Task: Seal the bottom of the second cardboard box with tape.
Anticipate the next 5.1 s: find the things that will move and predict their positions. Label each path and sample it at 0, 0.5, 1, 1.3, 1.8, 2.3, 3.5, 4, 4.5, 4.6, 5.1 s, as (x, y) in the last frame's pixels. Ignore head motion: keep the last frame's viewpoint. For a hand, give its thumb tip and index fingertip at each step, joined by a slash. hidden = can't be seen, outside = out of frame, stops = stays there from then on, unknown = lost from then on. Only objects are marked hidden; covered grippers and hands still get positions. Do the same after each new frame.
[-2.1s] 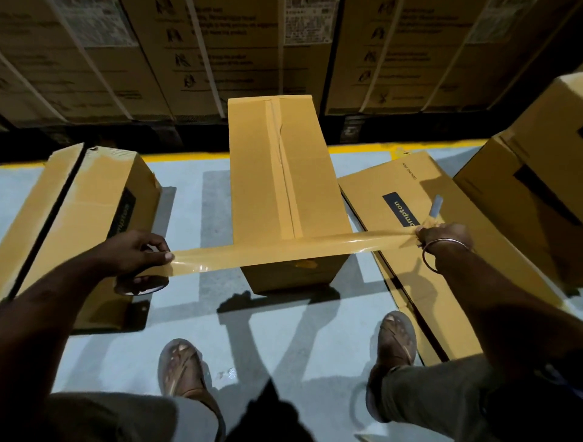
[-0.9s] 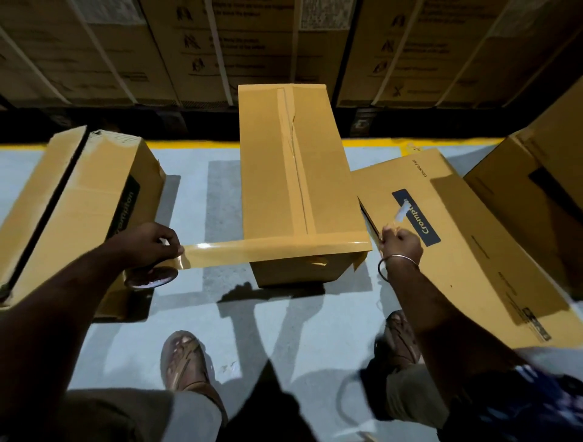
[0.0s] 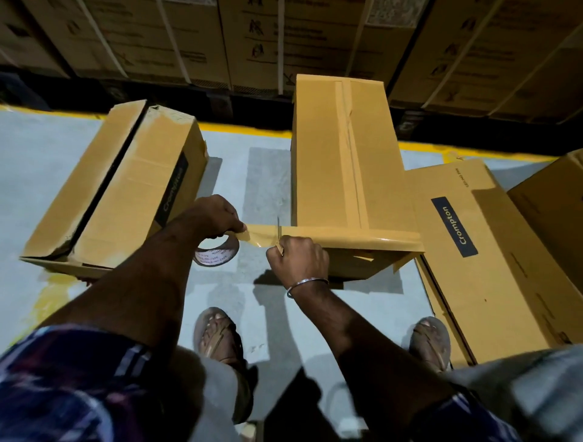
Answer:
roll of brown packing tape: (216, 249) (215, 241) (226, 233) (230, 231) (276, 193) (279, 207) (263, 220) (272, 223) stops
blade cutter with tape-wrapped handle: (280, 241) (279, 266) (353, 189) stops
left hand: (243, 231)/(235, 234) (240, 219)/(229, 224) (249, 204)/(239, 214) (252, 204)/(243, 212) (308, 201)/(273, 190) (314, 204)/(277, 206) (294, 191)/(260, 204) (308, 205)/(267, 209) stops
right hand: (278, 246)/(286, 256) (277, 274)/(286, 281) (345, 193)/(365, 188) (344, 209)/(341, 200) (312, 255)/(316, 228) (302, 235)/(312, 213) (296, 249)/(315, 228) (330, 241)/(333, 232) (344, 248)/(351, 238) (344, 249)/(349, 237) (356, 246)/(363, 237)

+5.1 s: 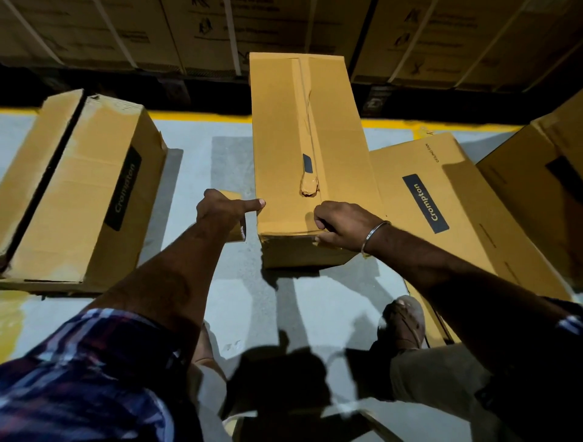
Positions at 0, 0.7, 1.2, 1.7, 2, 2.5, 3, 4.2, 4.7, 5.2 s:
roll of brown packing tape: (232, 221) (233, 221) (237, 220) (237, 221) (238, 221) (240, 221) (240, 223) (189, 216) hidden hidden
blade cutter with tape-wrapped handle: (309, 176) (309, 176) (309, 176) (309, 176) (309, 176) (309, 176) (309, 176) (295, 175) outside outside
left hand: (265, 199)/(226, 208) (266, 198)/(229, 209) (266, 196)/(231, 208) (265, 198)/(232, 210) (267, 198)/(231, 210) (268, 195)/(235, 214) (265, 198)/(233, 213) (220, 177)/(212, 173) unknown
right hand: (318, 236)/(324, 226) (315, 237)/(324, 229) (343, 233)/(352, 225) (350, 241)/(356, 227) (379, 239)/(384, 226) (384, 232)/(388, 214) (373, 242)/(379, 228) (292, 194)/(305, 189) outside outside

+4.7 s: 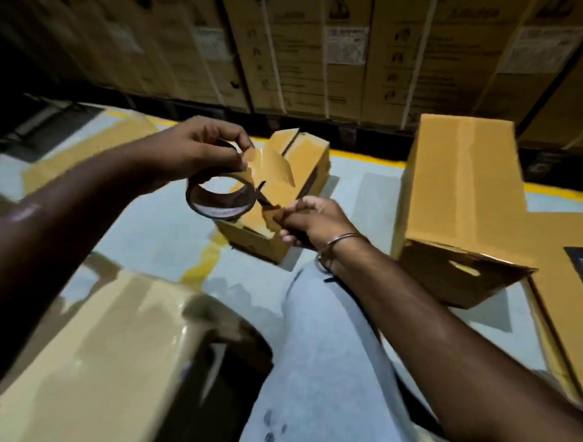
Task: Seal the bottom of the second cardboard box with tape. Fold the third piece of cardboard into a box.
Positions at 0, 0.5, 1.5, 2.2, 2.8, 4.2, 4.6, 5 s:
brown cardboard box: (465, 205) (465, 205) (465, 205) (465, 205) (451, 203) (468, 235) (459, 222) (505, 237)
roll of brown packing tape: (221, 192) (81, 377) (110, 360) (129, 363) hidden hidden hidden hidden
blade cutter with tape-wrapped handle: (270, 209) (165, 326) (149, 339) (149, 339) hidden hidden hidden hidden
left hand: (240, 167)/(246, 167) (132, 331)/(133, 336) (153, 342)/(121, 314) (333, 236)/(320, 252) (436, 233)/(411, 235) (406, 271)/(413, 290) (418, 265)/(422, 286) (390, 212)/(393, 215)
right hand: (280, 221)/(290, 215) (157, 351)/(171, 328) (168, 326)/(184, 301) (378, 225)/(378, 228) (521, 251)/(545, 254) outside outside (506, 227)/(513, 237)

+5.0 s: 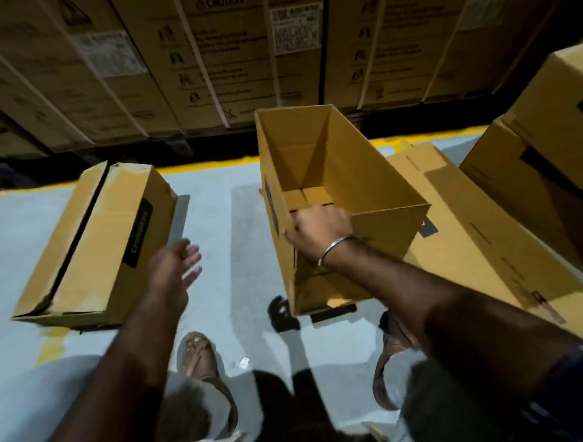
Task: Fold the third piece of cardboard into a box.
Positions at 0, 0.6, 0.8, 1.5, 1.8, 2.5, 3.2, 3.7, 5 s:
brown cardboard box: (332, 205) (293, 232) (288, 231) (290, 234) (289, 231) (289, 229) (285, 231) (295, 235) (284, 243)
left hand: (189, 243)/(196, 244) (247, 271)/(243, 269) (242, 274)/(235, 277) (235, 288)/(236, 279) (239, 283)/(238, 276) (251, 287)/(236, 285) (244, 273)/(236, 271) (240, 266)/(243, 263) (237, 274)/(235, 265)
right hand: (283, 223)/(298, 226) (250, 330)/(259, 316) (322, 330)/(316, 311) (324, 309)/(326, 293) (320, 293)/(319, 269) (317, 297)/(312, 279) (321, 210)/(325, 185) (339, 224)/(356, 218) (350, 225)/(369, 227)

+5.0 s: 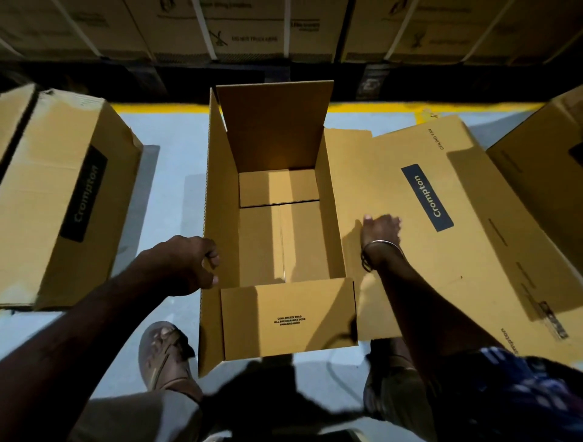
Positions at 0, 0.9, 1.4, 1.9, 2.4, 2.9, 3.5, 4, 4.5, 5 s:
brown cardboard box: (282, 232) (276, 235) (281, 230) (276, 224) (287, 236) (288, 247) (288, 236) (282, 232) (281, 233) (280, 238)
left hand: (220, 280)/(218, 266) (226, 272)/(215, 251) (235, 263)/(221, 244) (241, 259)/(228, 238) (243, 263)/(230, 234) (258, 291)/(243, 246) (297, 337)/(298, 278) (285, 345)/(286, 290) (278, 341)/(281, 293) (200, 232)/(195, 182)
right hand: (367, 216)/(386, 219) (282, 148)/(283, 108) (283, 216)/(280, 200) (266, 215)/(279, 211) (390, 189)/(405, 175) (332, 258)/(361, 214) (339, 269)/(375, 217) (323, 273)/(354, 220) (297, 276)/(298, 249) (312, 291)/(302, 256)

